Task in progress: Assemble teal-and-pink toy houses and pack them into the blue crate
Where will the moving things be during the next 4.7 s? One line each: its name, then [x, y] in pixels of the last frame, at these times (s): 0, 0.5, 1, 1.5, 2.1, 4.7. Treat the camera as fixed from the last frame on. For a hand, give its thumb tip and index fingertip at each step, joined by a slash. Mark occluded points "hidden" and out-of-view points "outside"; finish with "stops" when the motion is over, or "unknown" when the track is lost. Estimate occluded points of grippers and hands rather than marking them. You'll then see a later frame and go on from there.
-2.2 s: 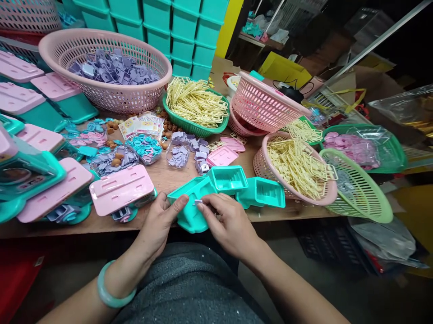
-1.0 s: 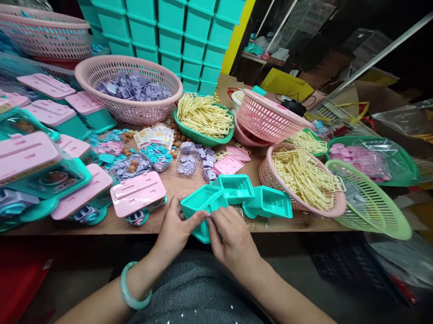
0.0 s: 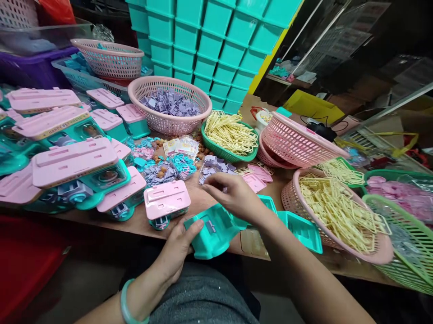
teal toy house body: [214, 231] [211, 230] [210, 230] [218, 233] [217, 229] [300, 254]
small purple clip: [210, 227] [208, 225] [206, 227] [216, 231] [211, 225] [288, 251]
small brown animal figurine: hidden hidden [225, 213] [227, 218] [230, 225] [312, 267]
left hand: [205, 218]/[207, 216] [200, 218]/[205, 217] [200, 217]/[202, 212] [212, 216]/[210, 209] [207, 212]/[206, 207] [298, 229]/[286, 219]
right hand: [204, 185]/[204, 191] [165, 169]/[161, 172] [225, 222]/[224, 217] [237, 234]/[232, 236] [259, 182]/[251, 182] outside

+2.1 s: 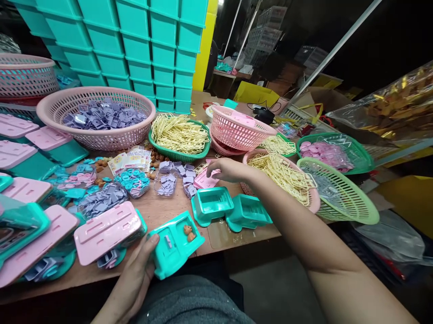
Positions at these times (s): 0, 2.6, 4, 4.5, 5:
teal toy house body: [176, 244] [252, 238] [206, 237] stops
small purple clip: [168, 242] [242, 240] [199, 235] stops
small brown animal figurine: [189, 233] [263, 246] [219, 231] stops
clear plastic window cover: hidden hidden [243, 209] [234, 216] [232, 219]
left hand: [158, 232]/[165, 222] [244, 216]/[240, 207] [198, 220]/[194, 208] [193, 221]/[192, 211] [199, 223]/[192, 213]
right hand: [214, 178]/[208, 180] [342, 175]/[343, 169] [259, 214]/[253, 204] [235, 220]/[235, 224] [234, 219]/[237, 235]

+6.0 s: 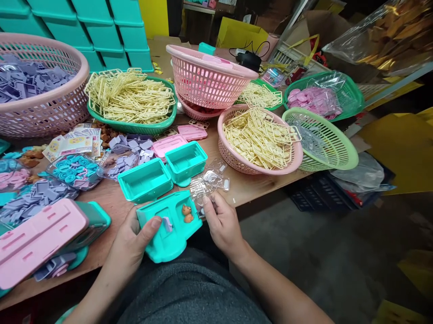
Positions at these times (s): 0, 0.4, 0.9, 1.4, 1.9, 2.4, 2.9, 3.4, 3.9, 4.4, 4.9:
teal toy house body: [169, 226] [170, 228] [167, 225] [165, 227] [140, 253] [146, 235] [147, 226] [149, 230] [149, 227] [151, 228] [149, 231]
small purple clip: [168, 225] [169, 227] [164, 223] [162, 226] [125, 258] [138, 238] [138, 223] [145, 226] hidden hidden hidden
small brown animal figurine: [187, 214] [188, 214] [185, 214] [180, 212] [154, 237] [161, 221] hidden hidden hidden hidden [168, 214]
clear plastic window cover: [200, 196] [200, 198] [191, 209] [181, 217] [156, 241] [162, 224] [162, 217] hidden hidden hidden [168, 215]
purple plastic bracket: hidden hidden hidden hidden hidden hidden [141, 208] [152, 222] [152, 231] [152, 234] [153, 238]
left hand: [160, 211]/[158, 201] [164, 213]/[159, 203] [156, 213]/[157, 201] [151, 213]/[155, 203] [109, 240]/[136, 215] [123, 227]/[140, 208] [121, 215]/[143, 203] [128, 217]/[147, 205] [133, 222]/[144, 209] [139, 224]/[146, 210] [140, 226]/[146, 213]
right hand: [204, 199]/[205, 213] [204, 202]/[207, 215] [192, 212]/[188, 205] [176, 215]/[174, 194] [162, 179]/[157, 178] [150, 159]/[146, 155] [161, 201]/[139, 200] [169, 223]/[140, 215] [155, 243]/[160, 226] [156, 245]/[155, 229] [155, 247]/[150, 237]

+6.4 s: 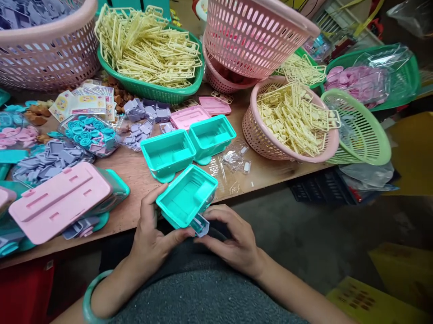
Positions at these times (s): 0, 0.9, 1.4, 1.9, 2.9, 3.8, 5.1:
teal toy house body: [187, 197] [188, 200] [187, 199] [187, 200] [183, 202] [178, 205] [156, 220]
small brown animal figurine: hidden hidden hidden hidden [200, 190] [192, 193] [162, 207]
clear plastic window cover: hidden hidden hidden hidden [201, 194] [195, 196] [167, 209]
purple plastic bracket: [200, 225] [199, 225] [195, 223] [196, 223] [180, 211] [170, 208] [137, 224]
left hand: [189, 227]/[166, 186] [201, 226]/[168, 191] [198, 225]/[166, 191] [199, 228]/[164, 188] [168, 205]/[161, 177] [167, 202]/[161, 186] [109, 215]/[141, 186]
right hand: [197, 239]/[203, 220] [206, 224]/[212, 200] [200, 221]/[192, 194] [200, 223]/[192, 193] [184, 209]/[185, 174] [175, 204]/[177, 181] [157, 170]/[150, 164]

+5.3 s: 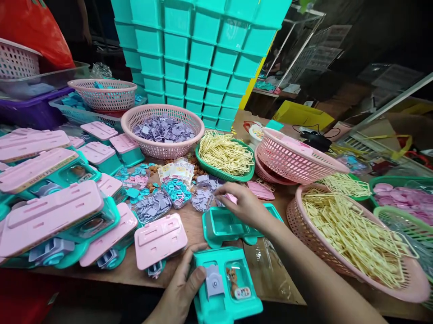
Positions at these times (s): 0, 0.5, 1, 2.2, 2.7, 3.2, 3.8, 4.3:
teal toy house body: [226, 285] [226, 279] [222, 272] [230, 275] [232, 275] [229, 268] [224, 256] [219, 251]
small brown animal figurine: [233, 279] [228, 266] [233, 265] [257, 273] [260, 273] [251, 273] hidden hidden
clear plastic window cover: [237, 282] [233, 268] [237, 266] [258, 275] [261, 275] [252, 276] hidden hidden
purple plastic bracket: [214, 281] [212, 269] [220, 269] [246, 287] [248, 290] [228, 273] [236, 295] [232, 283]
small blue knob: hidden hidden hidden [257, 293] [255, 295] [227, 267] [234, 298] hidden
left hand: [202, 263]/[208, 248] [199, 254]/[204, 242] [212, 256]/[210, 245] [243, 282]/[226, 259] [245, 290]/[225, 263] [222, 256]/[224, 250] [225, 280]/[230, 240] [213, 270]/[235, 252]
right hand: [217, 195]/[213, 197] [198, 181]/[194, 179] [228, 195]/[228, 200] [262, 294]/[262, 306] [261, 303]/[256, 311] [272, 268]/[246, 255] [258, 279]/[260, 247] [274, 227]/[265, 216]

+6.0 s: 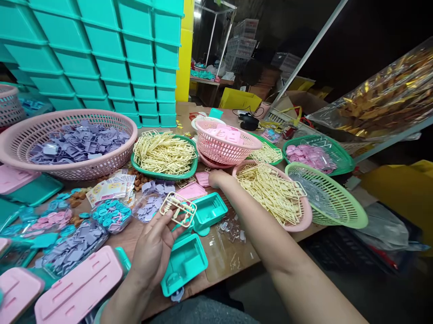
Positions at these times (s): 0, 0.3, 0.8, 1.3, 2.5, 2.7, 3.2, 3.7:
pale yellow accessory frame: [178, 209] [173, 210] [184, 216] [209, 225] [203, 259] [190, 263] [153, 267] [79, 272]
pale yellow accessory frame: hidden hidden hidden hidden [207, 264] [191, 265] [154, 271] [84, 277]
left hand: [176, 209]/[177, 209] [170, 210]/[172, 211] [187, 215]/[186, 207] [208, 219]/[215, 218] [220, 255]/[221, 249] [197, 257]/[202, 248] [157, 265]/[158, 235] [81, 250]/[103, 240]
right hand: [204, 182]/[206, 178] [213, 175]/[207, 172] [203, 240]/[191, 230] [267, 205]/[264, 196] [200, 230]/[185, 226] [187, 235]/[177, 218] [138, 314]/[131, 244] [107, 201]/[104, 201]

